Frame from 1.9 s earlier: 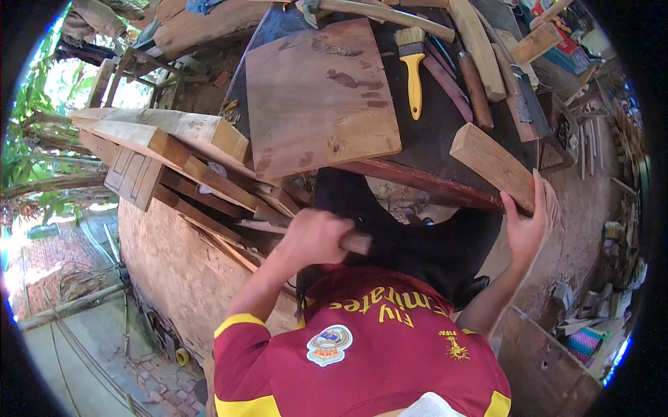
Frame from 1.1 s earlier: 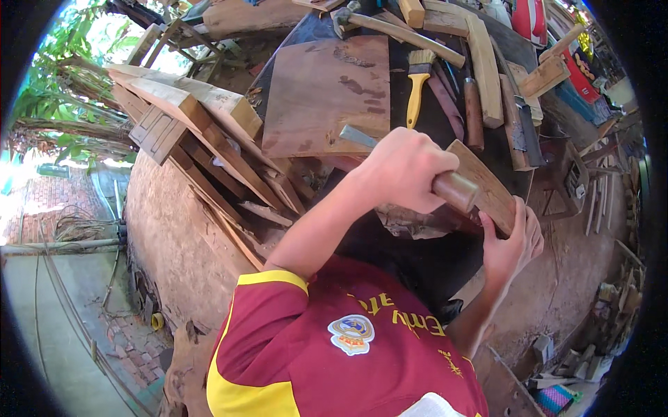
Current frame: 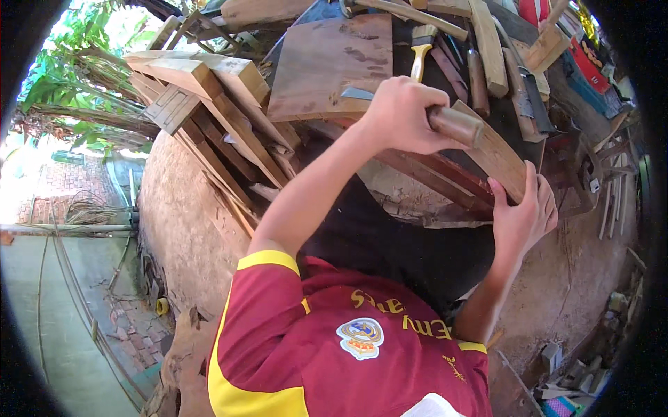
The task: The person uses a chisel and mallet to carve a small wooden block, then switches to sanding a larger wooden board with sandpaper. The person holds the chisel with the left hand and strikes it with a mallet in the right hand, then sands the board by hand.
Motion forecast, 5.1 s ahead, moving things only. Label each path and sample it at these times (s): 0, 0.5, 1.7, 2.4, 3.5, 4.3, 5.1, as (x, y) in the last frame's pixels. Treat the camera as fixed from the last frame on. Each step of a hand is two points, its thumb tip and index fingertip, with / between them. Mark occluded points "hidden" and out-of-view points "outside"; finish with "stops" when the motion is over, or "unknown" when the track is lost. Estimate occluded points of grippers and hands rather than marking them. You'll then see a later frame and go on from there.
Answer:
wide chisel with wooden handle: (411, 111) (412, 108) (419, 107) (426, 99) (431, 97) (424, 89) (420, 88)
rectangular wooden block mallet: (493, 152) (508, 162) (519, 170) (584, 228) (599, 236) (572, 179) (554, 155)
left hand: (461, 146)/(430, 119) (451, 135)/(428, 115) (456, 126)/(439, 109) (463, 112)/(445, 93) (467, 104)/(452, 90) (459, 96)/(444, 82) (454, 96)/(441, 82)
right hand: (495, 177)/(532, 159) (503, 182)/(538, 163) (509, 179)/(544, 166) (568, 240)/(579, 215) (589, 210)/(599, 219) (527, 192)/(572, 196) (509, 206)/(556, 202)

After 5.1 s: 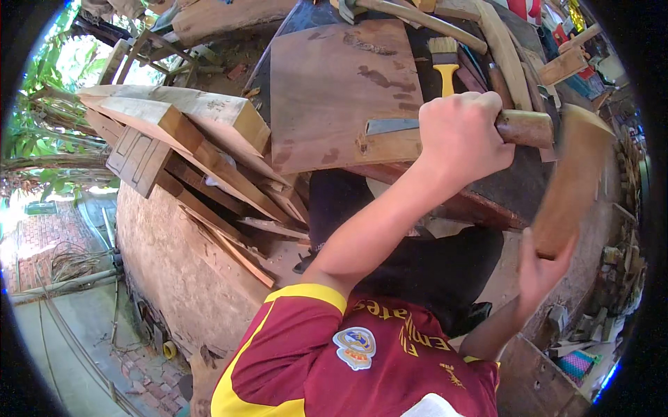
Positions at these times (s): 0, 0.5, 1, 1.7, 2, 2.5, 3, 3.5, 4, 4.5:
wide chisel with wooden handle: (460, 125) (463, 125) (458, 122) (459, 118) (458, 119) (453, 121) (450, 119) (453, 120) (449, 122) (444, 124)
rectangular wooden block mallet: (572, 179) (590, 222) (579, 211) (591, 229) (586, 187) (577, 206) (537, 166) (588, 227) (546, 167) (564, 182)
left hand: (497, 136)/(487, 121) (499, 136)/(490, 123) (494, 133)/(485, 120) (498, 127)/(488, 115) (495, 131)/(487, 119) (490, 134)/(482, 119) (488, 130)/(480, 117) (492, 133)/(484, 116) (487, 137)/(480, 121) (482, 141)/(475, 126)
right hand: (531, 230)/(571, 221) (561, 225)/(588, 227) (542, 208)/(579, 207) (567, 216)/(591, 221) (542, 219)/(579, 212) (542, 205)/(575, 209) (510, 223)/(549, 195) (571, 216)/(587, 220) (507, 214)/(555, 202) (534, 215)/(568, 206)

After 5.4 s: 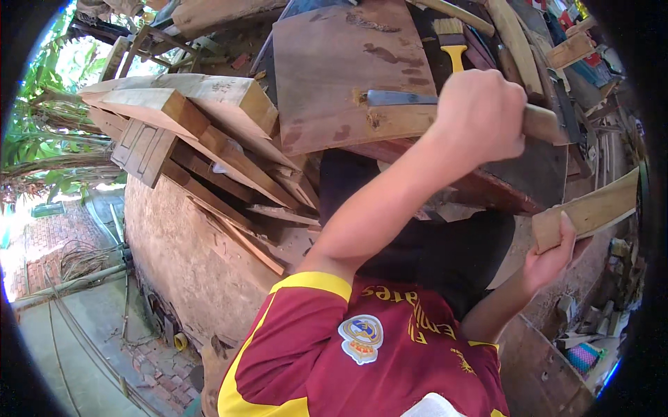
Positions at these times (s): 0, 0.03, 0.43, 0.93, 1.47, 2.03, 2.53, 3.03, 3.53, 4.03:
wide chisel with wooden handle: (463, 107) (461, 104) (463, 107) (433, 105) (464, 118) (468, 114) (460, 113) (462, 109) (434, 108) (469, 135)
rectangular wooden block mallet: (589, 213) (589, 214) (589, 216) (591, 223) (592, 226) (594, 216) (584, 151) (601, 214) (593, 205) (587, 216)
left hand: (509, 127)/(501, 115) (507, 127)/(499, 115) (504, 126)/(497, 114) (484, 126)/(474, 113) (505, 135)/(499, 124) (514, 131)/(503, 117) (506, 126)/(496, 111) (508, 126)/(499, 110) (481, 121)/(473, 109) (515, 157)/(508, 143)
right hand: (565, 216)/(580, 213) (564, 217)/(579, 214) (563, 220)/(585, 216) (566, 228)/(584, 223) (569, 228)/(588, 225) (574, 220)/(602, 220) (545, 198)/(588, 190) (568, 210)/(599, 211) (562, 209)/(589, 203) (553, 234)/(583, 213)

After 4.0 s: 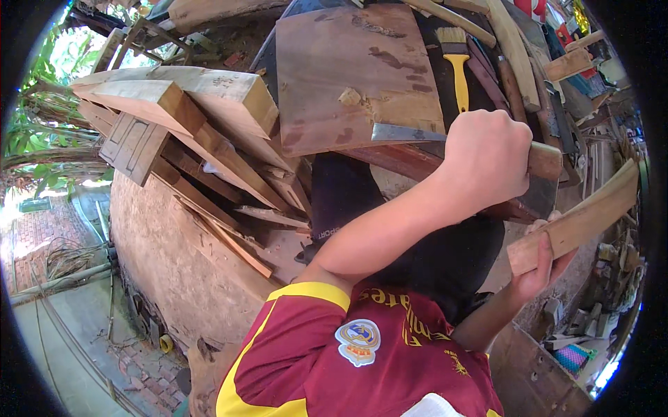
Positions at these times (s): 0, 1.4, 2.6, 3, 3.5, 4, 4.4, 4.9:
rectangular wooden block mallet: (578, 223) (580, 234) (582, 253) (571, 177) (586, 213) (576, 226) (556, 179) (577, 251)
left hand: (512, 165)/(506, 152) (511, 156)/(504, 144) (517, 161)/(510, 144) (513, 160)/(506, 145) (508, 159)/(502, 142) (506, 159)/(500, 142) (499, 154)/(494, 139) (507, 169)/(501, 157)
right hand: (545, 240)/(574, 221) (555, 234)/(581, 232) (564, 251)/(586, 250) (540, 226)/(583, 228) (547, 232)/(583, 236) (541, 221)/(576, 222) (524, 233)/(569, 228) (555, 244)/(577, 249)

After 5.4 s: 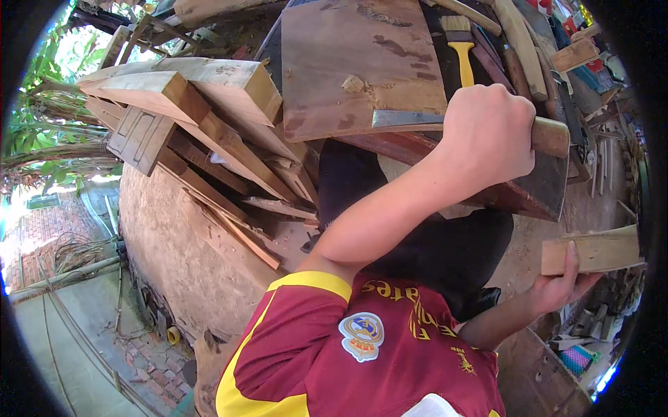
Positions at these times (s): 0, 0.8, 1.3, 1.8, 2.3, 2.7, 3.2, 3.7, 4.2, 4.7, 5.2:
rectangular wooden block mallet: (592, 251) (591, 238) (600, 248) (598, 225) (593, 177) (581, 208) (595, 244) (600, 258) (595, 229) (569, 164) (584, 200)
left hand: (516, 141)/(510, 129) (512, 138)/(505, 125) (518, 141)/(510, 129) (517, 133)/(508, 117) (504, 132)/(495, 116) (507, 140)/(499, 126) (519, 137)/(513, 124) (516, 145)/(511, 130) (521, 144)/(512, 129) (510, 141)/(504, 127) (506, 148)/(501, 134)
right hand: (573, 245)/(600, 245) (571, 233)/(599, 240) (589, 236)/(612, 242) (574, 208)/(600, 213) (543, 209)/(586, 209) (539, 226)/(575, 224) (572, 242)/(603, 245) (587, 244)/(616, 252) (573, 215)/(602, 219) (537, 212)/(579, 207) (547, 211)/(581, 212)

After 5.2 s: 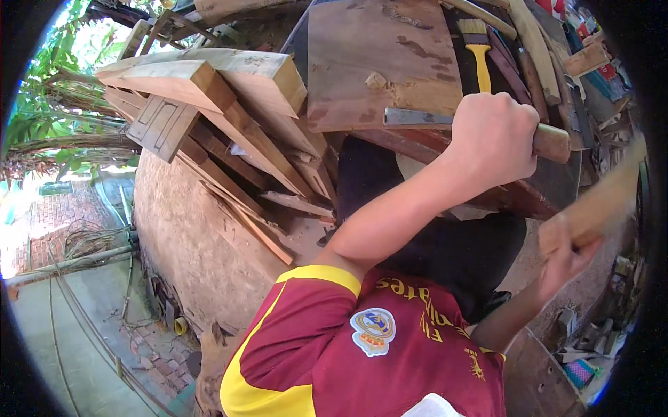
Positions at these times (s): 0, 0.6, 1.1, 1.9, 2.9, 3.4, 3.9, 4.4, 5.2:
wide chisel with wooden handle: (478, 126) (440, 112) (483, 126) (488, 125) (462, 216) (426, 245) (550, 117) (530, 84) hidden
rectangular wooden block mallet: (595, 203) (557, 166) (593, 238) (615, 258) (564, 160) (530, 142) stops
folded purplish sandpaper: (508, 72) (508, 72) (508, 72) (508, 72) (508, 72) (508, 72) (508, 72) (508, 72) (500, 44)
left hand: (521, 147)/(515, 133) (489, 125)/(479, 113) (524, 148)/(519, 138) (530, 145)/(525, 132) (482, 253)/(484, 239) (461, 285)/(453, 249) (391, 155)/(360, 107) (323, 131)/(301, 109) (310, 130)/(310, 116)
right hand: (559, 213)/(592, 216) (531, 219)/(569, 209) (570, 237)/(596, 237) (607, 247)/(632, 251) (541, 215)/(575, 194) (499, 213)/(526, 164) (544, 156)/(549, 140) (533, 74)/(536, 65) (504, 56)/(508, 48)

